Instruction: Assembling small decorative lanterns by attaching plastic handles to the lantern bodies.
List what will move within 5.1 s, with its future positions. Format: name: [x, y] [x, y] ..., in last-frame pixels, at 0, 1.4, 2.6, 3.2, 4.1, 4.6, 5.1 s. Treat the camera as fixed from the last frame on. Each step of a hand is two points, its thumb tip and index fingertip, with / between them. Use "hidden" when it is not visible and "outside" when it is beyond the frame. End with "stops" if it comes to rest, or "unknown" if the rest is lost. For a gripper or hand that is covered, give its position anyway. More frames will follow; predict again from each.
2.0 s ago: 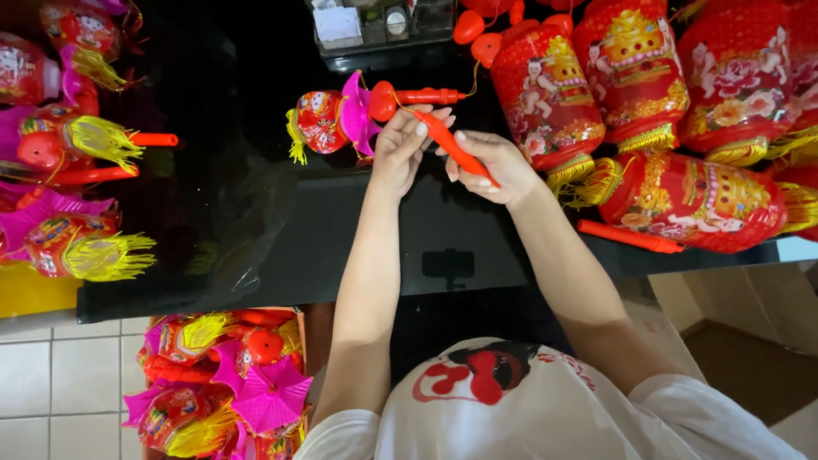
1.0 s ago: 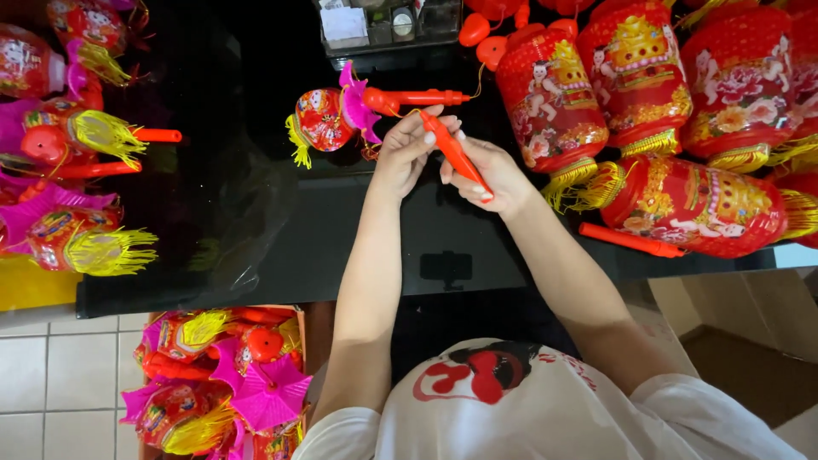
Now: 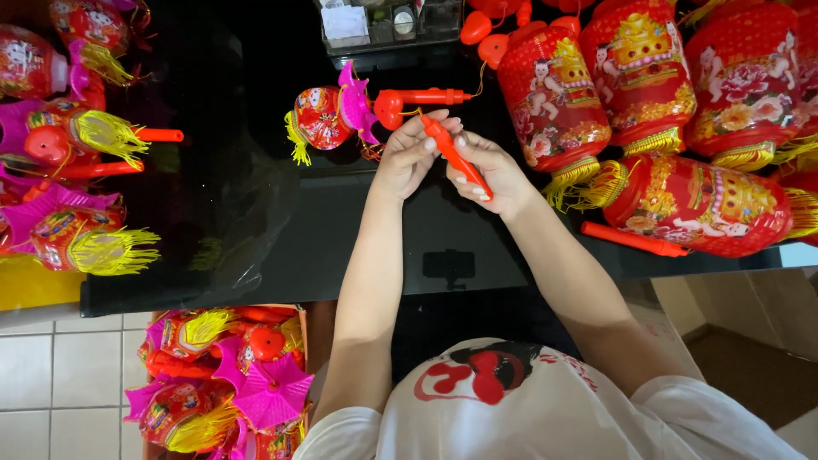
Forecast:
small red lantern with pink roof and yellow tassel: [325, 118] [325, 118] [325, 118] [399, 181] [475, 196] [451, 199] [369, 184]
red plastic lantern handle: [455, 156] [436, 120] [457, 126] [434, 140] hidden hidden [426, 144]
left hand: [437, 144]/[443, 110] [407, 103]/[417, 91] [394, 96]/[410, 86] [345, 173]/[367, 171] [422, 217]/[435, 189] [399, 214]/[411, 182] [324, 211]/[339, 188]
right hand: [457, 137]/[456, 149] [476, 118]/[458, 143] [459, 135]/[465, 116] [436, 175]/[439, 134] [490, 153]/[482, 128] [477, 163]/[465, 151] [432, 87]/[436, 76]

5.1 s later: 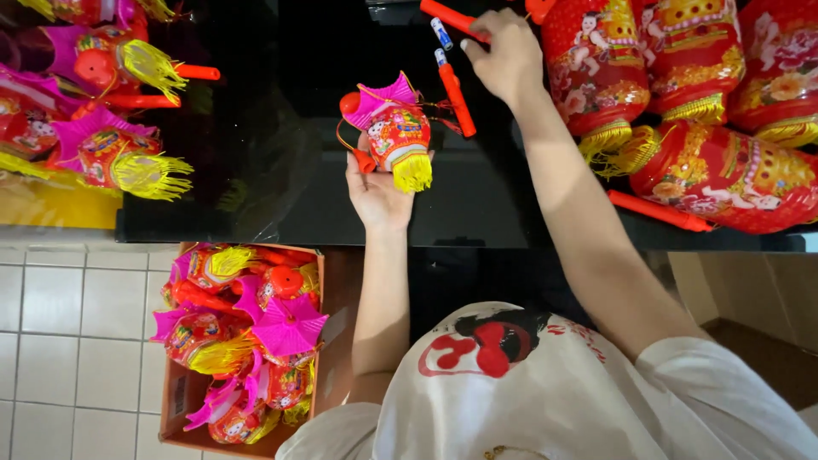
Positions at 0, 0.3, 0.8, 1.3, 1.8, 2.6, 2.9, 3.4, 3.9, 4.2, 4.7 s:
small red lantern with pink roof and yellow tassel: [397, 133] [400, 134] [465, 172] [448, 155] [448, 155] [444, 122] [430, 110] [435, 106] [474, 84] stops
red plastic lantern handle: [456, 100] [459, 87] [498, 57] [479, 140] [495, 150] [516, 164] [509, 166] [511, 161] [511, 164] [505, 164] [516, 163]
blue and white battery: [441, 57] [444, 54] [436, 75] stops
left hand: [352, 155]/[367, 135] [352, 161]/[360, 139] [402, 129]/[417, 103] [437, 127]/[448, 108] [472, 141]/[470, 126] [481, 147]/[482, 127] [476, 153]/[475, 137] [485, 152]/[482, 133] [490, 151]/[485, 132] [488, 151]/[482, 135] [482, 172]/[452, 133]
right hand: [468, 41]/[474, 29] [446, 97]/[470, 78] [491, 69]/[492, 49] [500, 154]/[495, 143] [517, 166]/[510, 147] [512, 185]/[525, 155] [520, 175]/[522, 161] [518, 173]/[518, 156] [509, 175]/[519, 159] [502, 176]/[514, 158] [520, 172]/[523, 153]

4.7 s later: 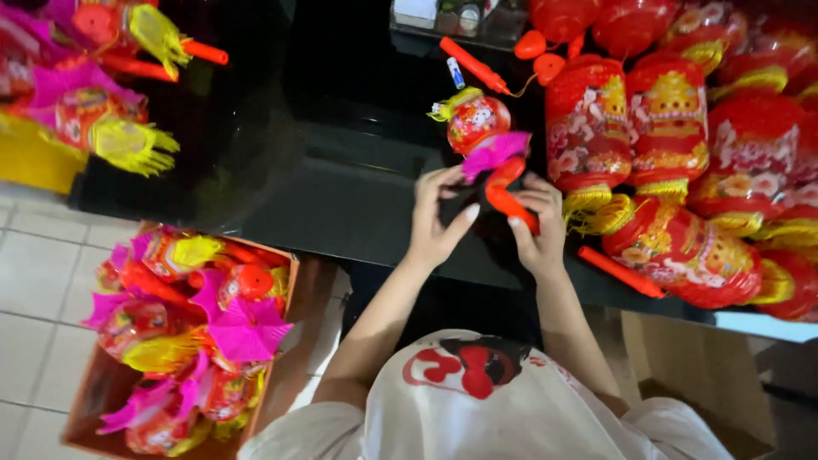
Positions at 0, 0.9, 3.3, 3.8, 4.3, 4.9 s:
small red lantern with pink roof and yellow tassel: [481, 128] [141, 347] [170, 356] stops
red plastic lantern handle: [511, 207] [134, 287] hidden [201, 288] stops
left hand: [480, 209]/[458, 168] [124, 342]/[122, 371] unknown
right hand: [513, 215]/[517, 198] [170, 287]/[169, 280] [460, 91]/[541, 39] [469, 156]/[482, 129] [469, 155]/[478, 121] [477, 142]/[482, 109]

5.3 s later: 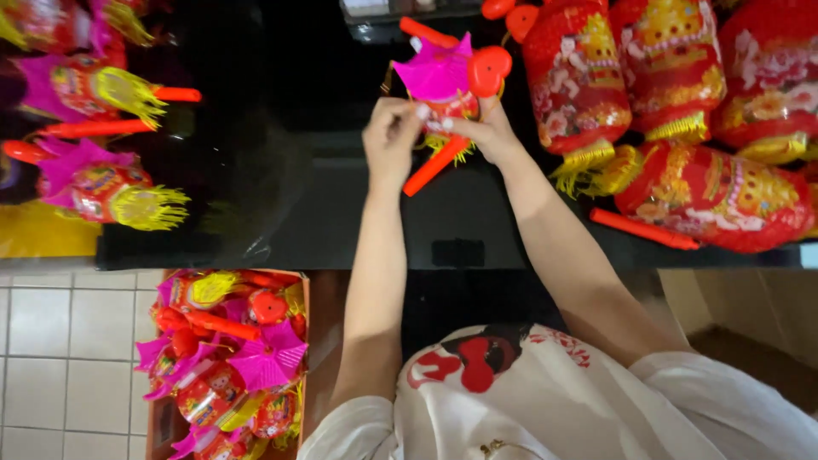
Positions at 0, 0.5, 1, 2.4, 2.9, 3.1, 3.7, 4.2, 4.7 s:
small red lantern with pink roof and yellow tassel: [442, 93] [429, 99] [410, 88] [425, 118] [390, 159] [398, 147] [467, 75] [449, 118] [464, 94]
red plastic lantern handle: [436, 165] [447, 171] [446, 162] [374, 167] [378, 194] [380, 204] hidden hidden hidden
left hand: [425, 115]/[421, 107] [427, 130]/[426, 92] [408, 121]/[406, 92] [341, 90]/[424, 85] [357, 101]/[436, 99] [401, 101]/[429, 92] [424, 94]/[423, 58] [411, 99]/[419, 75] [424, 133]/[429, 127]
right hand: [439, 122]/[441, 88] [446, 125]/[447, 73] [485, 106]/[468, 109] [465, 100]/[460, 63] [458, 113]/[454, 73] [439, 123]/[423, 96] [462, 111]/[490, 71] [474, 134]/[478, 74] [482, 115]/[501, 59]

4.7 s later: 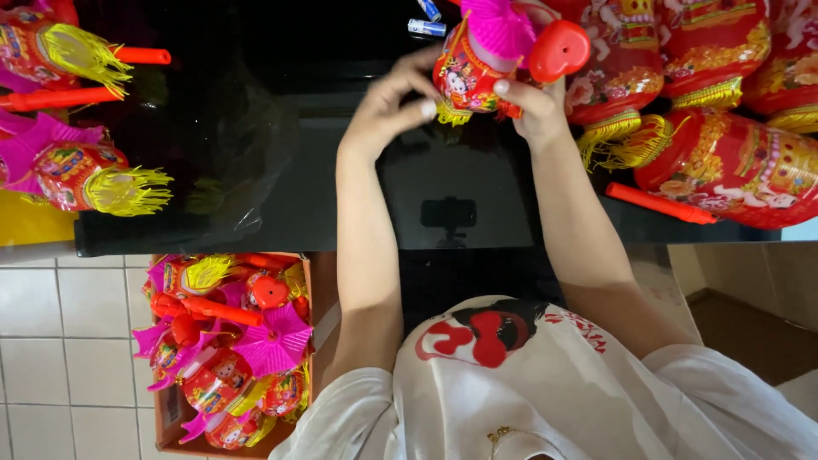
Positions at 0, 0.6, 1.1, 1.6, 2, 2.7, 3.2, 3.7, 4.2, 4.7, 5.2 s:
small red lantern with pink roof and yellow tassel: [478, 61] [492, 56] [468, 88] [491, 78] [442, 66] [350, 53] [363, 75] [314, 107] stops
red plastic lantern handle: hidden hidden hidden hidden hidden [426, 111] [461, 109] [478, 84] [471, 64] [453, 60] [449, 52]
left hand: [433, 108]/[437, 100] [452, 135]/[471, 147] [460, 149]/[465, 137] [427, 118]/[441, 99] [434, 99]/[432, 44] [347, 78]/[354, 45] [387, 96]/[346, 77] [417, 120]/[355, 117] [446, 47]/[448, 25] [404, 46]/[406, 34] [411, 38]/[408, 25]
right hand: [498, 85]/[522, 18] [525, 66]/[547, 8] [512, 74]/[517, 23] [542, 56]/[527, 8] [469, 74]/[485, 7] [455, 88]/[449, 77] [455, 92]/[448, 66] [483, 101]/[472, 58] [494, 68]/[486, 38] [487, 71]/[483, 45] [505, 62]/[485, 46]

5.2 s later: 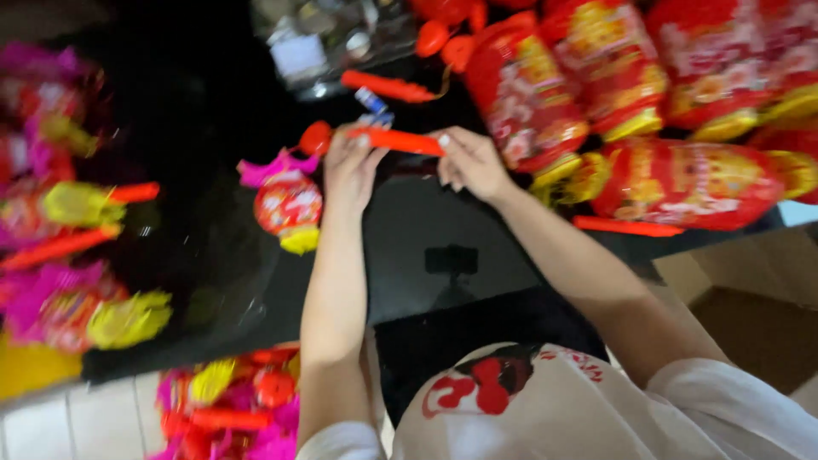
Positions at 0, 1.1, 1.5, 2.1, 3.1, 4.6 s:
red plastic lantern handle: [399, 141] [409, 137] [413, 149] [348, 137] [360, 147] [380, 157]
blue and white battery: [376, 120] [376, 120] [376, 120] [376, 120] [389, 97] hidden
left hand: [364, 136]/[359, 126] [370, 134]/[366, 125] [358, 130]/[360, 125] [330, 124]/[350, 127] [342, 128]/[353, 135] [369, 139]/[380, 147]
right hand: [449, 139]/[429, 129] [434, 146]/[432, 133] [426, 158]/[417, 139] [381, 143]/[382, 146] [391, 96]/[384, 60] [362, 119]/[346, 88]

